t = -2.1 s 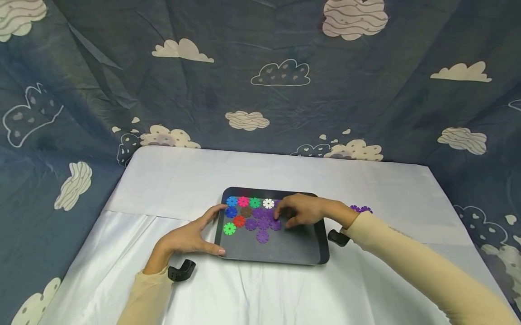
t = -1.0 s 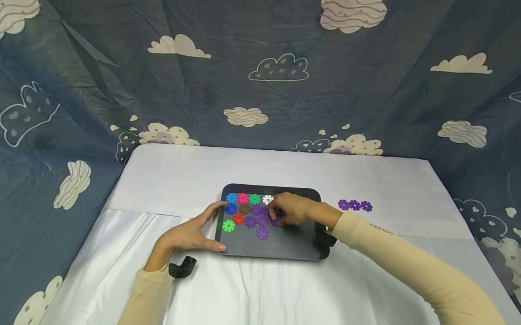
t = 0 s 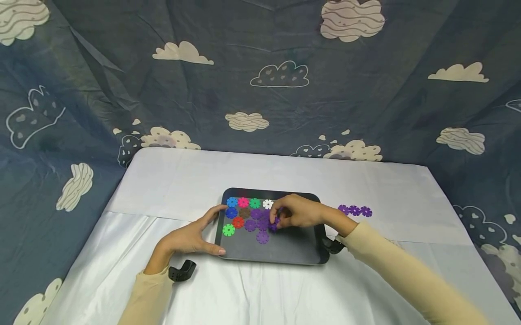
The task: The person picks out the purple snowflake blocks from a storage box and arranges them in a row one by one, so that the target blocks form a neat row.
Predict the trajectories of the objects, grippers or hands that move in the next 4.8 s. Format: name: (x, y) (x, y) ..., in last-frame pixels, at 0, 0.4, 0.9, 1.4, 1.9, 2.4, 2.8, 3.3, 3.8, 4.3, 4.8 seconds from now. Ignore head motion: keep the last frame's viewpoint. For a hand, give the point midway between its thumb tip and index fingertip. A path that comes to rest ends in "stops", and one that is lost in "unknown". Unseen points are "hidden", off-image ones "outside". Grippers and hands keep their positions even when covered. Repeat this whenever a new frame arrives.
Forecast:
purple snowflake block: (275, 223) (280, 213) (306, 207) (328, 196) (335, 201) (333, 206) stops
right hand: (282, 224) (288, 214) (313, 204) (335, 194) (343, 199) (341, 201) (340, 202) (339, 203) (341, 202) (333, 194) (313, 203)

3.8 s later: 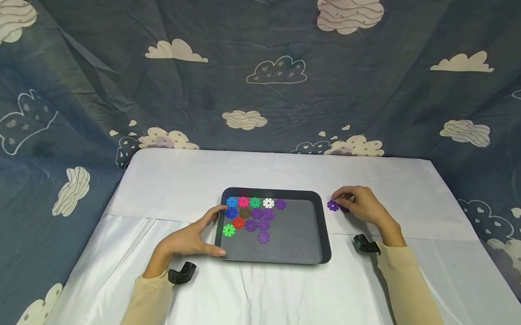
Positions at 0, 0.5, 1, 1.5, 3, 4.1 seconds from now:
right hand: (342, 199) (333, 191) (313, 202) (288, 218) (270, 234) (270, 239)

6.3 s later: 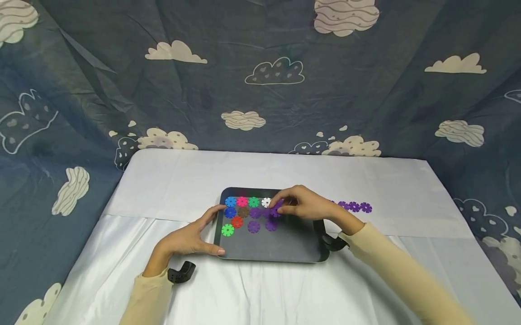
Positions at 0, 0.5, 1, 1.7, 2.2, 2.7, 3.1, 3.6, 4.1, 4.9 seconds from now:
purple snowflake block: (275, 210) (292, 203) (328, 193) (365, 195) (374, 200) (378, 206) stops
right hand: (281, 210) (300, 200) (335, 190) (372, 192) (382, 196) (385, 201) stops

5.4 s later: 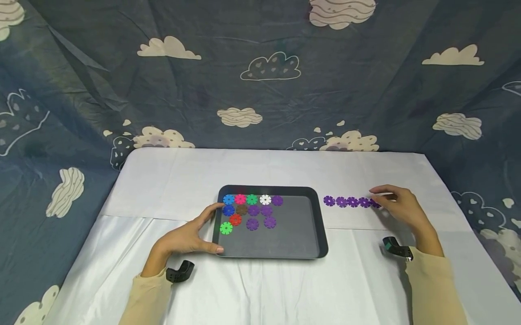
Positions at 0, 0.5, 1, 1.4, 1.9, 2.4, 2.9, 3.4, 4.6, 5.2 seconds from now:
purple snowflake block: (269, 222) (269, 222) (269, 222) (269, 222) (269, 222) (269, 222) (270, 221) (270, 221) (273, 219) (274, 213)
right hand: (376, 193) (354, 194) (334, 193) (317, 191) (293, 202) (278, 213) (277, 220) (276, 223) (279, 225) (279, 216)

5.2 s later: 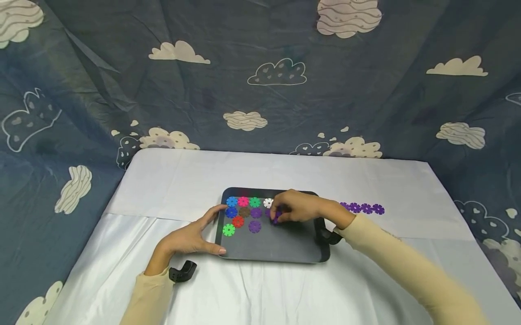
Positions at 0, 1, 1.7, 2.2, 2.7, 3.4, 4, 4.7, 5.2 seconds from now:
purple snowflake block: (277, 216) (307, 202) (337, 205) (340, 213) (338, 218) stops
right hand: (282, 219) (313, 199) (345, 202) (349, 213) (347, 216) (346, 216) (346, 213) (332, 201) (304, 197)

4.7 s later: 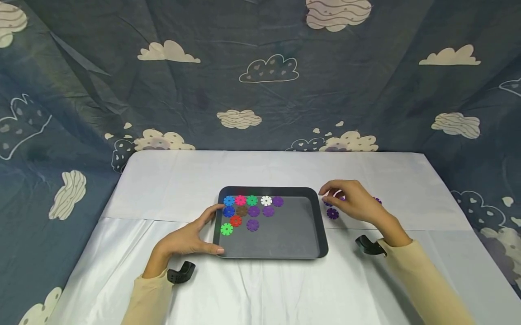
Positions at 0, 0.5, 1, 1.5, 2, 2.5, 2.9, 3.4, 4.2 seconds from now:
purple snowflake block: (268, 211) (268, 211) (268, 211) (268, 210) (269, 211) (269, 214) (271, 214) (281, 208) (300, 201)
right hand: (329, 197) (300, 194) (277, 205) (277, 210) (276, 213) (276, 217) (277, 218) (284, 212) (304, 201)

